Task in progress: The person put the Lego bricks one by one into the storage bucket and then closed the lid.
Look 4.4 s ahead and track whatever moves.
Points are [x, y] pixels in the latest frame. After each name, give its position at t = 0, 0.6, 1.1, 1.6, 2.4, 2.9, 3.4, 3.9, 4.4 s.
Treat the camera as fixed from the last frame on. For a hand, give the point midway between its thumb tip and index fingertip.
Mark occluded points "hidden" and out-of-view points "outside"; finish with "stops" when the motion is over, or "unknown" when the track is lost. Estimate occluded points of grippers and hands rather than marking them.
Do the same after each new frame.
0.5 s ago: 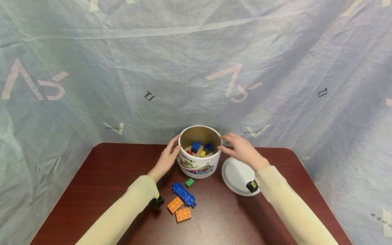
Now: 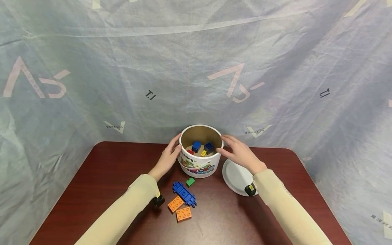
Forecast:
left hand: [181, 140] [181, 140] [181, 140] [177, 146] [179, 180] [176, 198] stops

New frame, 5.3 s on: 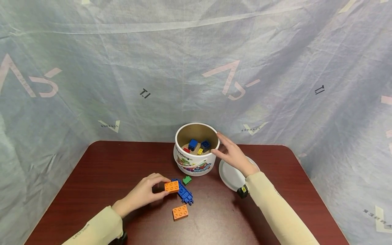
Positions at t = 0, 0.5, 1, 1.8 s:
orange Lego brick: [171, 186] [173, 172] [176, 161] [187, 140]
left hand: [170, 188] [171, 174] [174, 163] [185, 142]

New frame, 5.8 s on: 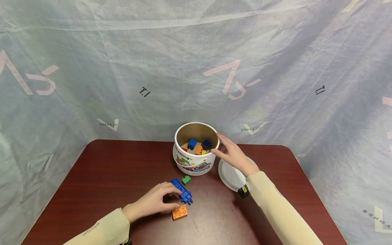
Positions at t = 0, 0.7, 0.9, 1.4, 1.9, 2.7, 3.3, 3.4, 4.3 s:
orange Lego brick: [179, 212] [180, 211] [180, 210] [179, 209] [180, 204] [183, 188] [186, 165] [186, 161] [193, 134]
left hand: [181, 201] [180, 213] [180, 211] [178, 210] [179, 204] [182, 189] [183, 166] [184, 162] [191, 135]

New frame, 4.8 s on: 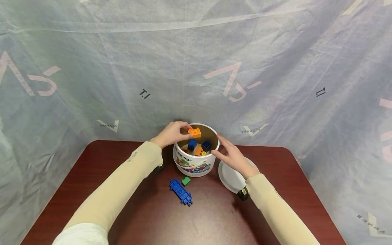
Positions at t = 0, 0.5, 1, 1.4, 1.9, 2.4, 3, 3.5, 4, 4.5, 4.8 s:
orange Lego brick: [194, 133] [196, 136] [192, 153] stops
left hand: [193, 133] [194, 137] [192, 137] [191, 140] [186, 146] [179, 163] [180, 179] [185, 180] stops

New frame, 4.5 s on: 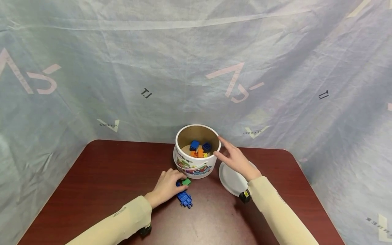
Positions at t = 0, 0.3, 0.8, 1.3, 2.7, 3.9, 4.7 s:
small green Lego brick: [186, 182] [186, 182] [186, 183] [188, 188] [193, 147] [192, 134] [186, 151]
left hand: [187, 184] [187, 183] [186, 185] [188, 189] [193, 149] [192, 135] [191, 135]

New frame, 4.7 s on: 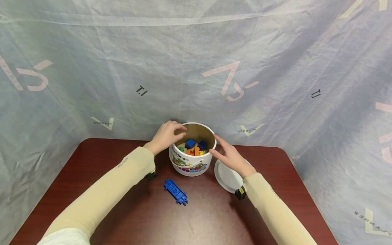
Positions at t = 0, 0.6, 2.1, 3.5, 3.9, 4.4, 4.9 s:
long blue Lego car base: [176, 192] [176, 192] [176, 192] [179, 195] [186, 186] [197, 147] [196, 134]
left hand: [187, 133] [180, 144] [173, 188] [176, 194] [180, 185] [191, 149] [192, 135]

